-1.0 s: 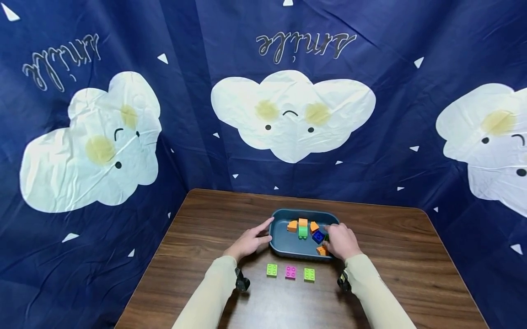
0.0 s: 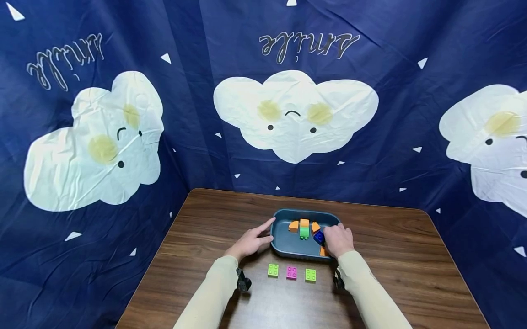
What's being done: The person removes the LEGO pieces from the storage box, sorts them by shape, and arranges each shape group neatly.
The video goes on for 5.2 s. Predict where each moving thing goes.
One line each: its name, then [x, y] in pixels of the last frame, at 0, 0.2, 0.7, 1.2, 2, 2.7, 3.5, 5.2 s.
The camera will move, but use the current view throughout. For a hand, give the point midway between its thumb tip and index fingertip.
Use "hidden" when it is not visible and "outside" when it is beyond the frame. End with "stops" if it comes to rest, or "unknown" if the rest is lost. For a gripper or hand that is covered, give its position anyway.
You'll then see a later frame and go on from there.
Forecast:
lime green square brick: hidden hidden hidden [325, 238] [324, 238] [323, 241] [330, 254] [329, 275]
right hand: [321, 242] [321, 242] [318, 241] [315, 239] [314, 238] [314, 243] [321, 255] [320, 278]

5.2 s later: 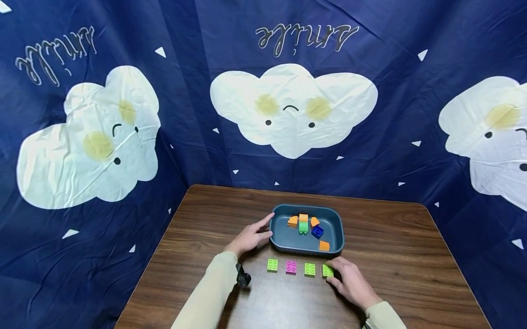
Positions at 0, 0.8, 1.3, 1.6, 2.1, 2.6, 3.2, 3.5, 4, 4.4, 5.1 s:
right hand: [319, 273] [319, 274] [321, 274] [322, 274] [319, 263] [317, 244] [313, 234] [312, 232] [310, 232] [307, 234] [307, 235]

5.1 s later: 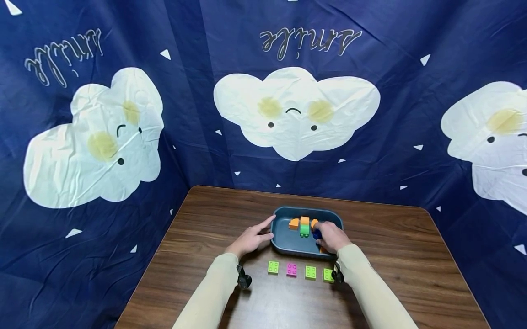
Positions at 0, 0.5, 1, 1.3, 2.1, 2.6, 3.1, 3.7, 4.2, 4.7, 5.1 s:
blue square brick: [318, 235] [318, 236] [318, 236] [318, 235] [319, 233] [322, 233] [325, 236] [330, 241] [339, 247] [348, 255] [350, 264]
right hand: [308, 238] [309, 238] [310, 237] [308, 236] [309, 235] [313, 236] [316, 240] [323, 245] [332, 250] [340, 256] [342, 265]

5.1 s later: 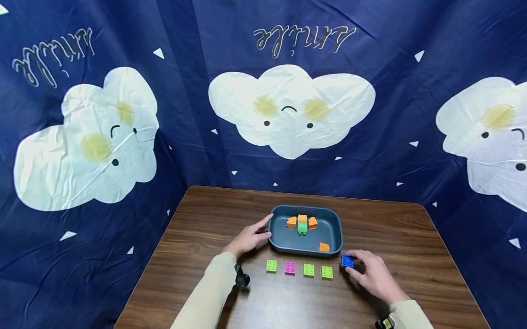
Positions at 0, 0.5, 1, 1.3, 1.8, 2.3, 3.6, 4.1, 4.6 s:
blue square brick: [348, 261] [346, 270] [345, 271] stops
right hand: [339, 262] [337, 272] [336, 275] [337, 276] [337, 277] [337, 277] [330, 250] [319, 239] [310, 234]

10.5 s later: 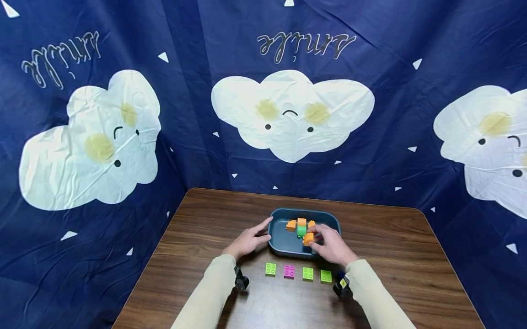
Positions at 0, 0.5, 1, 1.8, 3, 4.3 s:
orange brick: [309, 239] [309, 238] [310, 241] [303, 250] [292, 262] [270, 285]
right hand: [301, 239] [300, 238] [299, 246] [292, 255] [281, 267] [260, 289]

